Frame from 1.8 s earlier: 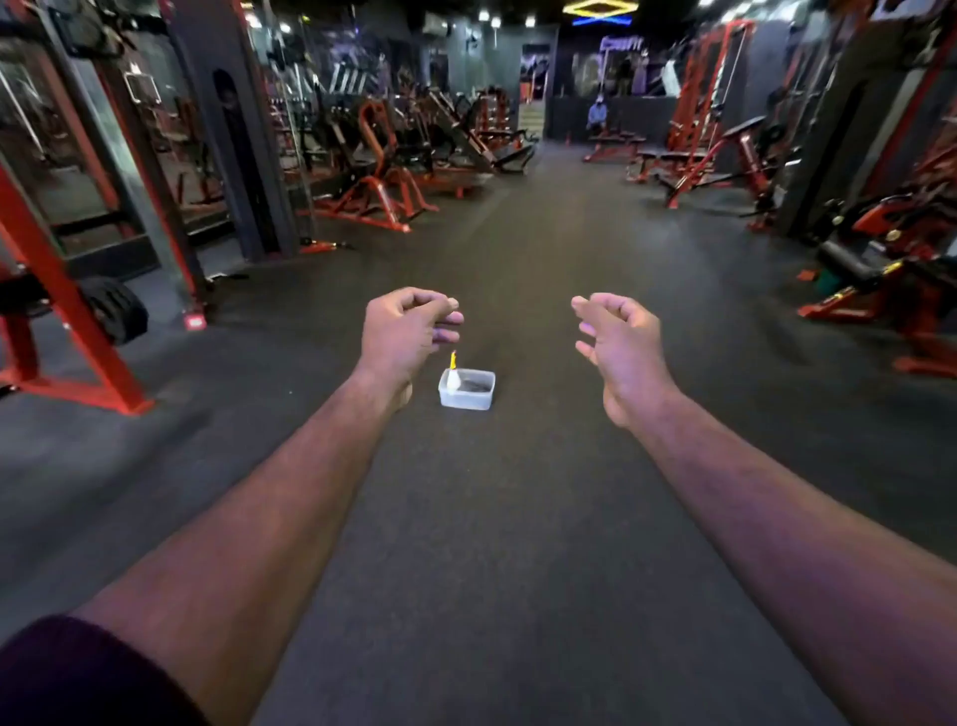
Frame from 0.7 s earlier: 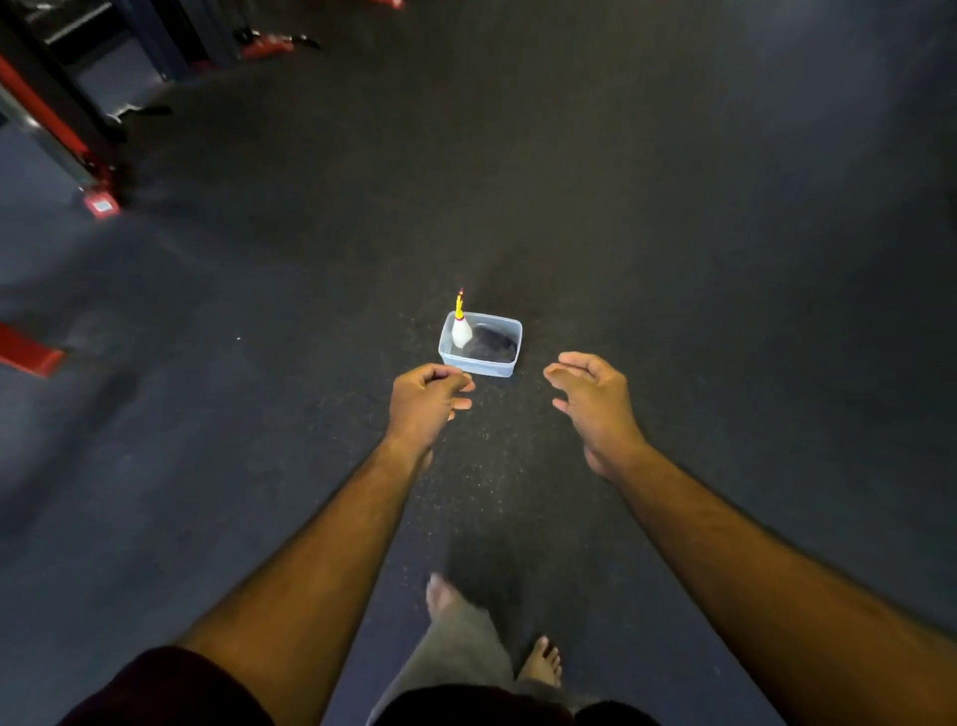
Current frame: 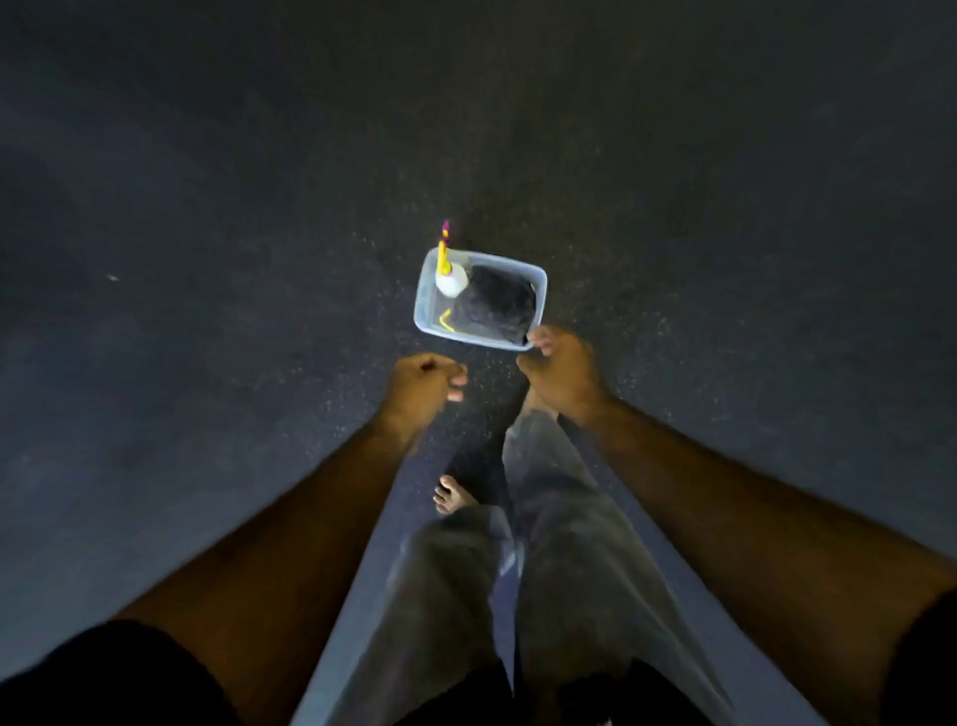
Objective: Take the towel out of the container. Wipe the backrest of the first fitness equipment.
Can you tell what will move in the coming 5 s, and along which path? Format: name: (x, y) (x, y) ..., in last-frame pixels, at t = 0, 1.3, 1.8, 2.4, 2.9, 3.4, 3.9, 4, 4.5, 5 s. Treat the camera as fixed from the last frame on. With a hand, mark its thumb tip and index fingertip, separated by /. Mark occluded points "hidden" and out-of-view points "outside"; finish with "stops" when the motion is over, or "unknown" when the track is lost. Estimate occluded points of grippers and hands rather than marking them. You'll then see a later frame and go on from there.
green and gray microfiber towel: (495, 304) (528, 221) hidden hidden hidden hidden hidden hidden hidden hidden
left hand: (454, 370)/(462, 372) (496, 249)/(494, 235) unknown
right hand: (520, 359)/(527, 343) (560, 239)/(563, 214) unknown

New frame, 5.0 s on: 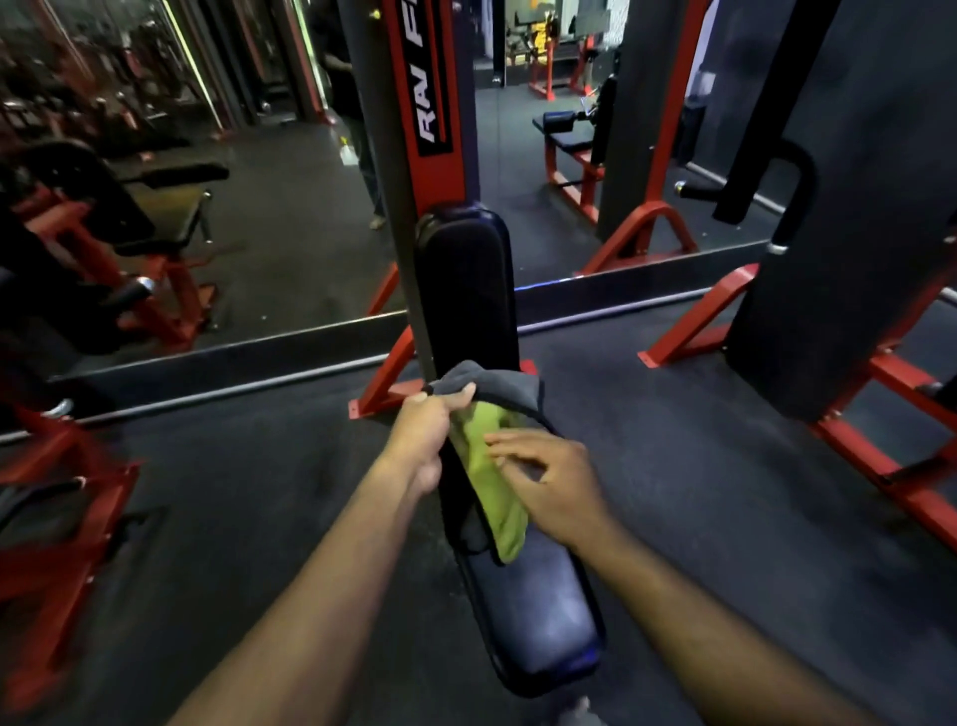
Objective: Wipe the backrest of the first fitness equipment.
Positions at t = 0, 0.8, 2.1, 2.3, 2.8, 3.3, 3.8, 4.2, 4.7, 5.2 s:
green and gray microfiber towel: (487, 442) (528, 380) (454, 259) (461, 285) (457, 228) (455, 246) (463, 318) (474, 340) (481, 352) (491, 357)
left hand: (476, 388)/(490, 381) (495, 281)/(533, 326) (452, 226)/(470, 207) (446, 222)/(463, 208) (434, 218)/(455, 211) (434, 215)/(456, 205) (440, 275)/(417, 235) (436, 333)/(433, 344) (442, 394)/(437, 388) (442, 404)/(433, 393)
right hand: (498, 457)/(483, 450) (538, 355)/(547, 352) (428, 274)/(475, 270) (455, 269)/(501, 264) (454, 211)/(481, 198) (441, 250)/(469, 238) (457, 310)/(488, 299) (473, 331)/(504, 326) (485, 333)/(514, 334) (495, 348)/(522, 346)

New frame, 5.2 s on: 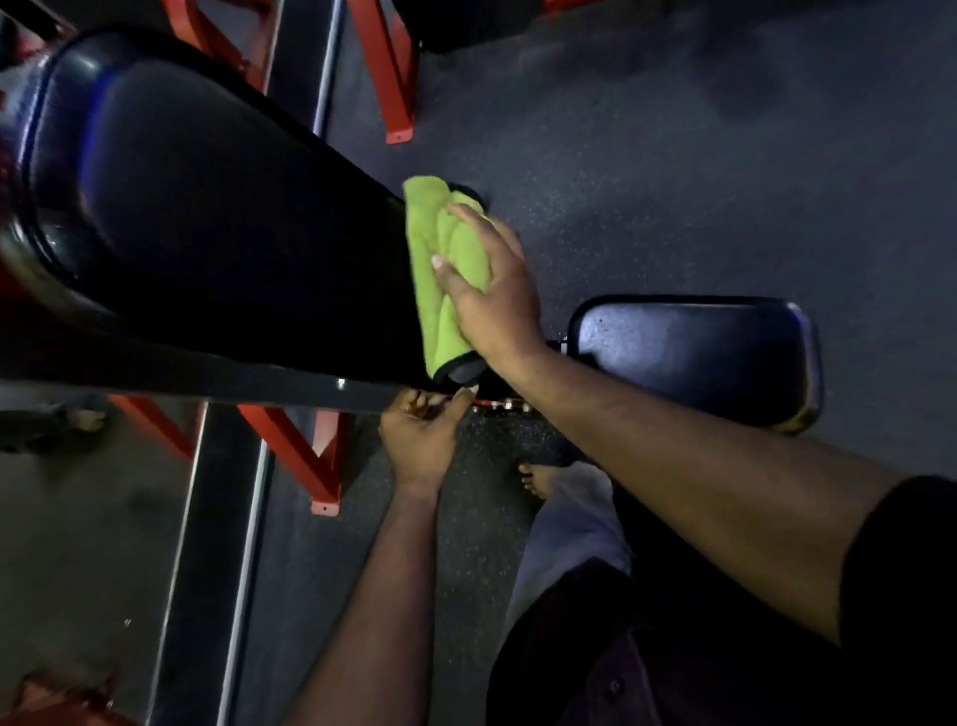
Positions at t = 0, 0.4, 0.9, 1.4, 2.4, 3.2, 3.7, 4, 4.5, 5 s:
green and gray microfiber towel: (446, 277) (487, 302) (485, 301) (506, 357) (510, 321) (462, 302) (387, 261) (378, 272) (69, 266) (67, 184)
left hand: (468, 397)/(447, 406) (473, 404)/(460, 407) (493, 397)/(470, 402) (489, 407)/(472, 375) (490, 400)/(487, 393) (465, 399)/(462, 397) (406, 394)/(391, 373) (238, 355)/(246, 327) (166, 380)/(229, 327) (159, 329)/(158, 307)
right hand: (435, 261)/(451, 212) (475, 290)/(492, 250) (477, 298)/(491, 259) (495, 359)/(512, 322) (502, 311)/(512, 275) (456, 301)/(466, 248) (360, 262)/(355, 186) (364, 276)/(357, 189) (59, 300)/outside outside

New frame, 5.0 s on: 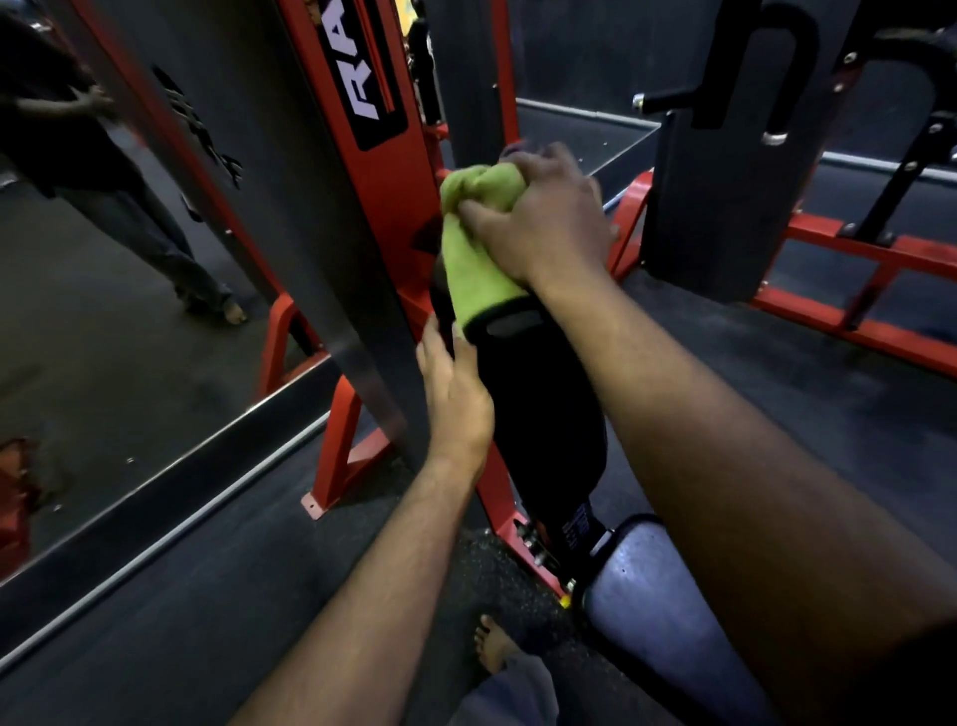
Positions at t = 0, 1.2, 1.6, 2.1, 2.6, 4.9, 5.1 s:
green and gray microfiber towel: (486, 244) (574, 323) (570, 306) (589, 358) (597, 427) (565, 553) (551, 527)
left hand: (459, 320)/(447, 307) (545, 241)/(527, 186) (549, 246)/(522, 180) (563, 399)/(587, 338) (571, 406)/(593, 355) (587, 512)/(581, 490) (509, 542)/(460, 508)
right hand: (458, 197)/(495, 163) (592, 264)/(594, 256) (587, 244)/(584, 226) (598, 322)/(591, 308) (609, 387)/(600, 382) unknown

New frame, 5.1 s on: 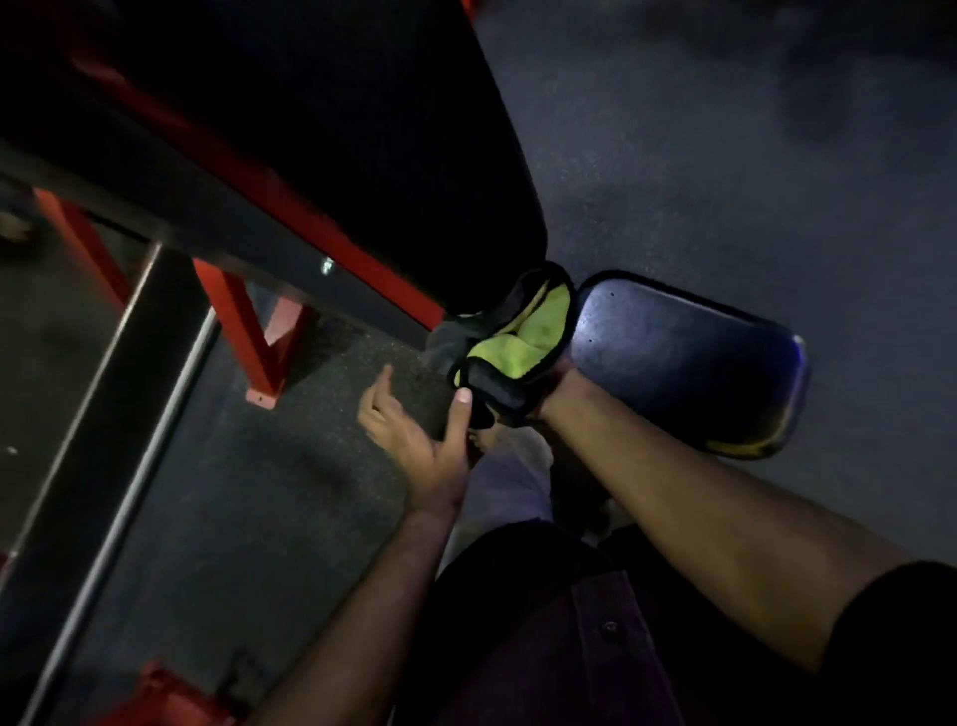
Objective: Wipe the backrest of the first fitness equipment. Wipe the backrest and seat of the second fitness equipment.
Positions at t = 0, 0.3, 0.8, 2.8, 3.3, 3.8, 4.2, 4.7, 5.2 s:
green and gray microfiber towel: (508, 341) (500, 324) (506, 309) hidden hidden hidden hidden hidden hidden
left hand: (466, 383)/(395, 361) (508, 299)/(480, 306) (463, 267)/(426, 288) unknown
right hand: (521, 344)/(498, 340) (525, 342)/(521, 352) (521, 227)/(517, 215) unknown

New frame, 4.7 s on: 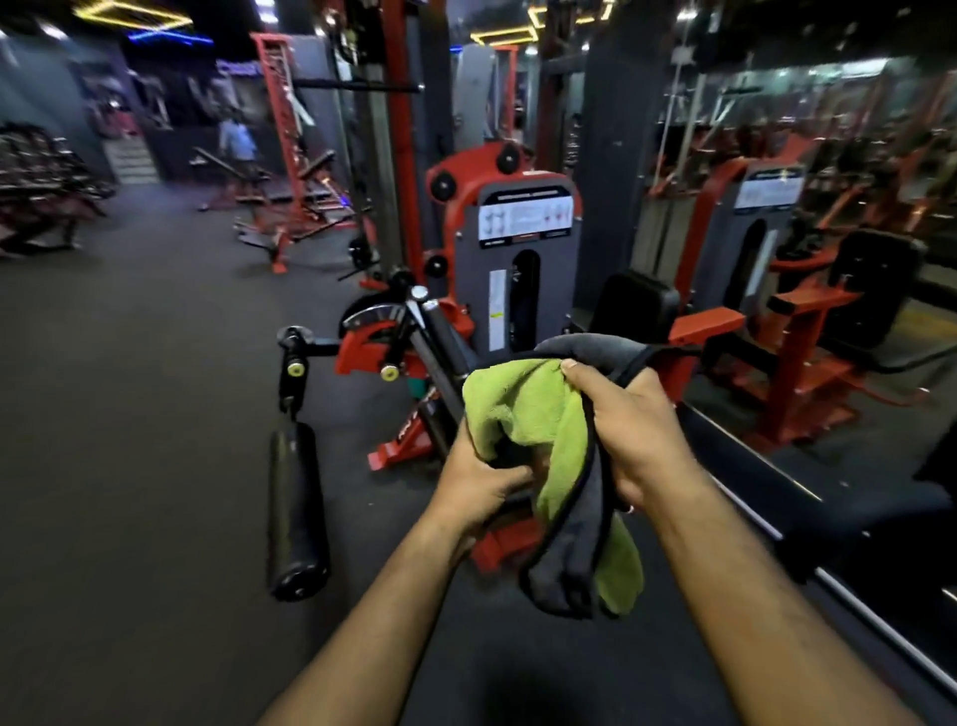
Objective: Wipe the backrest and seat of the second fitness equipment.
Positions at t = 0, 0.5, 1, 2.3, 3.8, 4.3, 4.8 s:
green and gray microfiber towel: (561, 449) (559, 491) (567, 401) (647, 307) hidden hidden (624, 283)
left hand: (547, 461)/(517, 418) (548, 466)/(530, 415) (544, 400)/(541, 363) (633, 294)/(603, 298) unknown
right hand: (564, 367)/(552, 358) (576, 450)/(574, 445) (603, 385)/(593, 356) (663, 293)/(665, 286) unknown

